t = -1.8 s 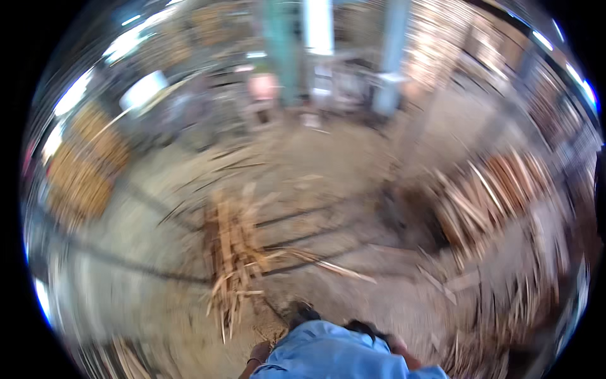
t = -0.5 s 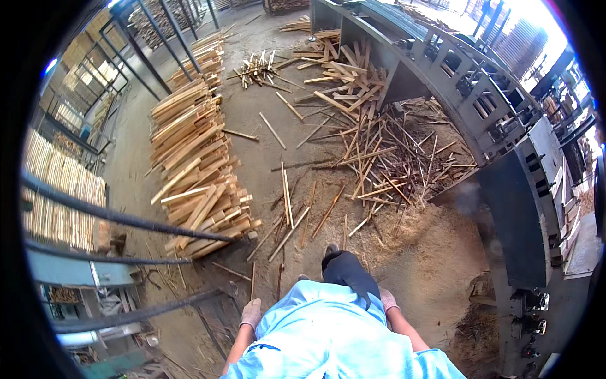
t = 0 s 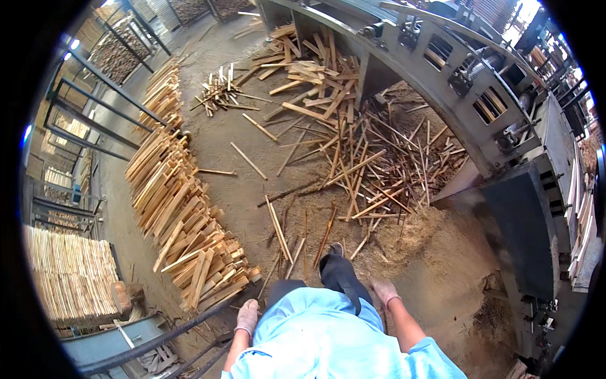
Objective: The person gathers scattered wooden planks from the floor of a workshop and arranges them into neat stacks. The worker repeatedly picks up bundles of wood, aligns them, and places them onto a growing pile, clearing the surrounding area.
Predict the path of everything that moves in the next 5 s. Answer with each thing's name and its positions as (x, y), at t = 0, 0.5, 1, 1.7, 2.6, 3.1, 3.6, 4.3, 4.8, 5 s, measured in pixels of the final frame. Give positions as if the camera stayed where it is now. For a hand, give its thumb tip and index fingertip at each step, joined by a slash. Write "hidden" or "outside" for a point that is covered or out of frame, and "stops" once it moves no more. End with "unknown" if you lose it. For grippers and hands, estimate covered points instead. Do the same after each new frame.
left hand: (255, 301)/(256, 301) (254, 241)/(253, 238) (254, 256)/(254, 257) (282, 139)/(282, 143) (305, 146)/(301, 152) (257, 188)/(256, 195) (232, 151)/(231, 156) (222, 156)/(225, 166) (275, 104)/(271, 105) (280, 112)/(279, 116)
right hand: (370, 284)/(372, 284) (387, 328)/(388, 329) (393, 240)/(389, 241) (350, 248)/(354, 254) (403, 250)/(399, 260) (414, 172)/(412, 178) (350, 155)/(357, 167) (325, 88)/(331, 95) (333, 73)/(344, 75) (336, 72)/(346, 79)

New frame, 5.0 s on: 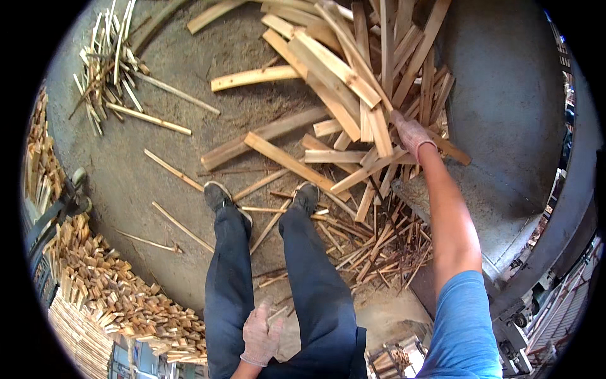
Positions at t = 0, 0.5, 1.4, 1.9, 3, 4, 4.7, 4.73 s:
orange-tan wooden plank: (358, 59) (292, 120) (179, 165) stops
narrow pale wooden plank: hidden hidden hidden hidden (301, 91) (162, 173) (172, 165) (172, 165)
large bundle of wooden planks: (331, 76) (331, 76) (331, 76) (326, 83) (267, 116) (264, 109) (257, 128) (257, 128)
left hand: (278, 320)/(268, 301) (275, 218)/(271, 208) (187, 181)/(181, 185) (298, 119)/(285, 115) (265, 139)/(266, 138) (175, 170)/(160, 173) (253, 141)/(238, 136) (255, 145)/(240, 140)
right hand: (390, 115)/(397, 126) (296, 206)/(310, 202) (373, 102)/(381, 113) (347, 106)/(371, 111) (285, 121)/(297, 126) (314, 133)/(336, 129) (284, 156)/(296, 152) (285, 153)/(298, 151)

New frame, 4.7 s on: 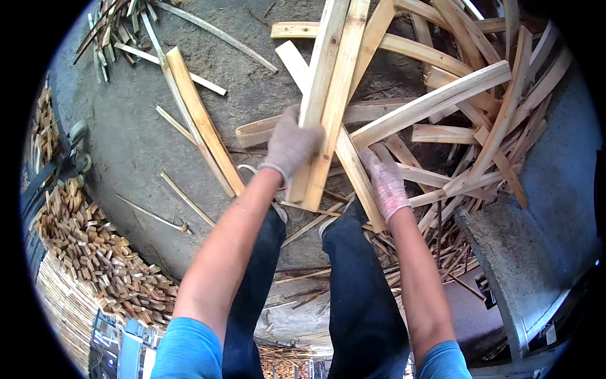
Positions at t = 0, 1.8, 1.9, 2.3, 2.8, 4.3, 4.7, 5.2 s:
large bundle of wooden planks: (329, 99) (420, 141) (419, 157) (399, 155) (322, 101) (441, 208) (380, 207) (343, 117)
left hand: (325, 124)/(299, 109) (381, 177)/(364, 155) (379, 175)/(371, 174) (391, 190)/(377, 169) (350, 153)/(314, 122) (434, 256)/(425, 230) (357, 318)/(339, 282) (335, 199)/(320, 187)
right hand: (366, 147)/(375, 144) (448, 196)/(452, 184) (444, 193)/(444, 179) (431, 171)/(456, 155) (494, 110)/(509, 115) (465, 217)/(449, 206) (361, 275)/(359, 263) (369, 136)/(377, 151)

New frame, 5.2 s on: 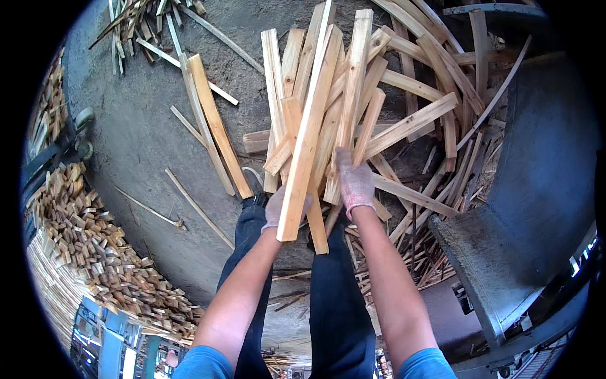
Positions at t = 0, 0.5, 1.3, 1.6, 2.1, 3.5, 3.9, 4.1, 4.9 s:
large bundle of wooden planks: (322, 133) (325, 126) (313, 119) (314, 125) (314, 135) (236, 297) (153, 314) (120, 341) (127, 309)
left hand: (313, 200)/(300, 190) (248, 166)/(245, 163) (290, 148)/(275, 143) (304, 159)/(298, 153) (300, 154)/(299, 151) (326, 330)/(311, 315) (288, 340)/(269, 326) (177, 365)/(183, 352) (137, 317)/(145, 313)
right hand: (341, 148)/(348, 161) (392, 137)/(389, 147) (347, 134)/(345, 141) (329, 149)/(335, 145) (329, 142)/(333, 139) (314, 371)/(310, 322) outside/(191, 342) (141, 373)/(141, 338) (162, 288)/(177, 275)

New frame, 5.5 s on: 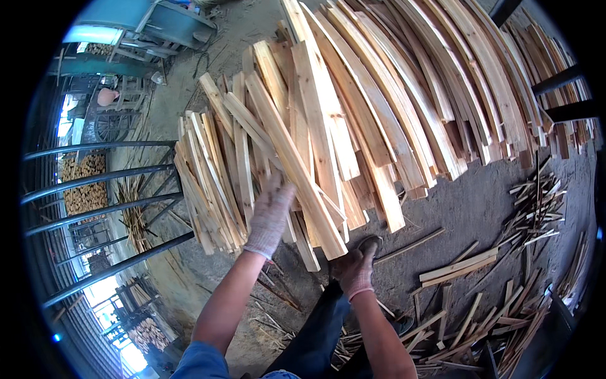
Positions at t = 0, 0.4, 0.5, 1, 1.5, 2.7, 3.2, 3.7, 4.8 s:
large bundle of wooden planks: (298, 152) (311, 155) (293, 152) (293, 152) (293, 152) hidden hidden hidden hidden
tan wooden plank: (467, 318) (467, 318) (467, 318) (467, 318) (467, 318) (467, 318) (433, 317) (453, 311) hidden
pale wooden plank: hidden hidden hidden (409, 348) (409, 348) (422, 327) (440, 324) (451, 319) (460, 309)
left hand: (296, 184)/(275, 173) (288, 143)/(278, 138) (273, 146)/(266, 140) (248, 139)/(240, 127) (367, 358)/(384, 342) (380, 369)/(385, 356) (376, 370)/(379, 357) (382, 370)/(383, 357) (389, 373)/(389, 360)
right hand: (373, 244)/(347, 246) (320, 231)/(288, 230) (319, 236)/(294, 238) (394, 336)/(389, 335) (387, 356)/(395, 356) (422, 315)/(429, 316) (435, 319)/(437, 318) (437, 320)/(445, 325) (461, 301)/(453, 306)

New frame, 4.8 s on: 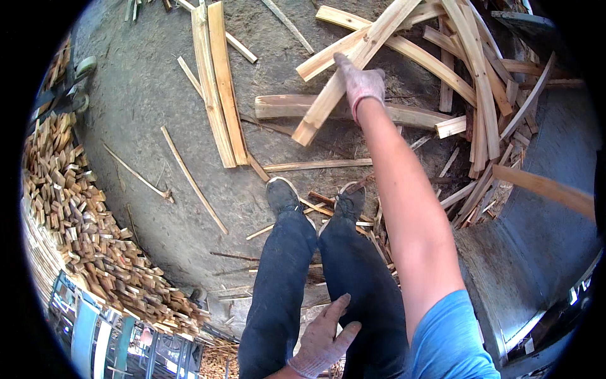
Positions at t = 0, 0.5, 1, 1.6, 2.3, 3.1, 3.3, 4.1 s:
pale wooden plank: (355, 66) (346, 85) (331, 87) (331, 87) (331, 87) hidden hidden hidden
small bundle of wooden planks: (475, 81) (475, 81) (475, 81) (470, 77) (410, 95) (373, 47) (358, 48) (342, 86)
left hand: (357, 324)/(344, 297) (351, 318)/(340, 291) (346, 293)/(331, 271) (460, 104)/(433, 100) (421, 96)/(411, 97) (388, 92)/(380, 80) (335, 73)/(338, 78) (324, 96)/(279, 82)
right hand: (335, 61)/(360, 75) (336, 117)/(366, 113) (476, 159)/(498, 142) (471, 86)/(485, 73) (424, 117)/(435, 94) (381, 111)/(399, 82) (369, 112)/(380, 85) (442, 116)/(459, 104)

